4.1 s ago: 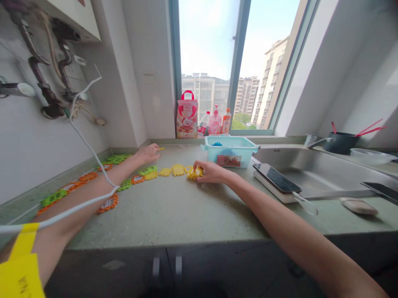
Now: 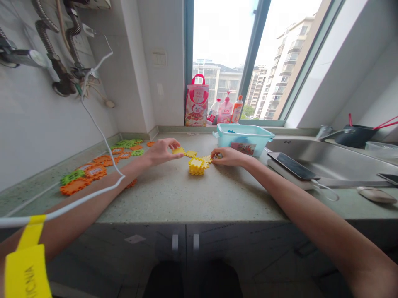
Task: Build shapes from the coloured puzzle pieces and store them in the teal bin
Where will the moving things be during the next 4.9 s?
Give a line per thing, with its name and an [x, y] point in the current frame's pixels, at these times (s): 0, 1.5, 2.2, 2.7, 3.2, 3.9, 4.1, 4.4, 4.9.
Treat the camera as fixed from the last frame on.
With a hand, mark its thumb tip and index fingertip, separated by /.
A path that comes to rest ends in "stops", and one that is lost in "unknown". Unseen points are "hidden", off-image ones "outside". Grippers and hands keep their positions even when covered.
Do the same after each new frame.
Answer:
yellow puzzle piece: [191, 154] [183, 157] [191, 148] [196, 158] hidden hidden hidden hidden hidden
yellow puzzle piece: [206, 160] [196, 156] hidden hidden hidden hidden hidden hidden hidden
yellow puzzle piece: hidden hidden [209, 159] [208, 155] [197, 150] hidden hidden hidden hidden
left hand: [184, 155]/[180, 149] [185, 160]/[184, 157] [193, 153]/[191, 147] [199, 165]/[198, 150] [183, 159]/[182, 155] stops
right hand: [212, 162]/[211, 159] [196, 162]/[195, 156] [212, 162]/[207, 161] [213, 157]/[211, 153] [203, 155]/[200, 149] [198, 167]/[190, 150] [195, 175]/[185, 154] [197, 175]/[184, 156] [197, 175]/[185, 157]

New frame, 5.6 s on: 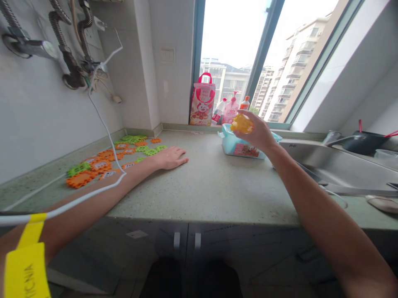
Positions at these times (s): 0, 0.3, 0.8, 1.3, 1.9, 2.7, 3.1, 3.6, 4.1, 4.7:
stack of yellow puzzle pieces: [241, 125] [256, 124] [256, 127] [252, 132] [245, 133] [251, 134] stops
green puzzle piece: [143, 163] [143, 163] [143, 163] [143, 163] [143, 163] [143, 163] [144, 165] [162, 164] [182, 162] [188, 165]
green puzzle piece: hidden hidden hidden hidden [160, 149] [160, 149] [160, 149] [169, 146] [195, 149] [195, 149]
orange puzzle piece: hidden hidden hidden hidden hidden [160, 159] [160, 159] [160, 159] [160, 159] [152, 156]
left hand: [189, 159]/[186, 153] [189, 160]/[186, 154] [188, 160]/[186, 154] [189, 160]/[186, 154] [186, 160]/[185, 155] [146, 160]/[154, 151] [144, 161]/[155, 151] [153, 150]/[166, 146] [181, 160]/[185, 149] [155, 152]/[162, 139]
right hand: [235, 132]/[236, 113] [249, 130]/[257, 115] [247, 131]/[256, 120] [248, 132]/[249, 133] [249, 131]/[248, 132] [243, 134]/[240, 125] [242, 134]/[239, 125] [241, 135]/[238, 124] [224, 143]/[216, 133] [220, 147]/[212, 139]

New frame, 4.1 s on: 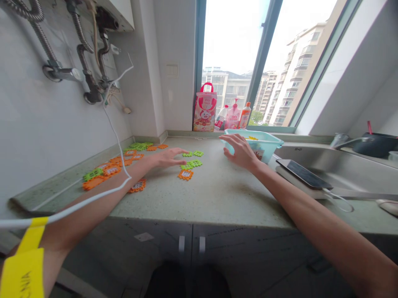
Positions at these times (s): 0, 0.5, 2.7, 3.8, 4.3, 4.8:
orange puzzle piece: [186, 175] [158, 161] [154, 157] stops
left hand: [186, 164]/[189, 154] [160, 157]/[168, 145] [107, 172]/[112, 164] [137, 151]/[136, 148] [129, 157]/[130, 152] [133, 146]/[130, 148]
right hand: [226, 148]/[218, 138] [222, 152]/[214, 144] [195, 159]/[196, 152] [197, 158]/[197, 152] [197, 160]/[197, 154] [196, 161]/[197, 154]

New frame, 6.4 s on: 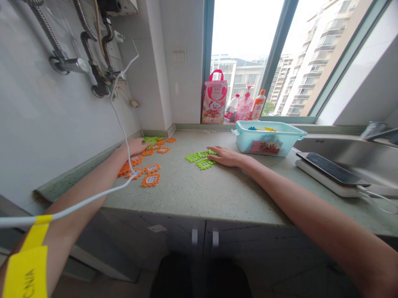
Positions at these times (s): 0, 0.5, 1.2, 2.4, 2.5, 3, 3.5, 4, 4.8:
green puzzle piece: [150, 143] [152, 142] [170, 140] [197, 145] stops
green puzzle piece: hidden hidden hidden [159, 136] [157, 137] [151, 134] [190, 139] [198, 144] hidden
orange puzzle piece: hidden hidden hidden hidden hidden [156, 133] [199, 150] [192, 144] [182, 135]

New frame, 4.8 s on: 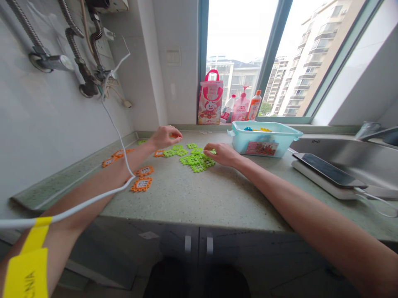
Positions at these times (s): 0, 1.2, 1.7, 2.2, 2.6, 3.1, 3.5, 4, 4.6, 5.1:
green puzzle piece: [142, 142] [147, 145] [155, 141] [148, 145] [151, 139] [180, 149] [182, 154] [182, 154] hidden hidden
orange puzzle piece: [159, 154] [159, 154] [159, 154] [159, 154] [159, 154] [159, 154] [157, 155] [151, 156] hidden hidden
left hand: [181, 139]/[182, 139] [150, 141]/[145, 140] [158, 144]/[158, 141] [149, 145]/[149, 142] [152, 143]/[148, 137] [178, 152]/[179, 148] [164, 157]/[170, 151] [158, 155]/[158, 150] [192, 144]/[188, 135] [187, 147]/[186, 150]
right hand: [204, 152]/[203, 153] [204, 154]/[203, 155] [204, 154]/[203, 155] [204, 154]/[203, 155] [204, 154]/[203, 155] [206, 151]/[204, 152] [217, 153]/[210, 150] [215, 155]/[212, 152] [216, 156]/[212, 153] [219, 157]/[214, 154]

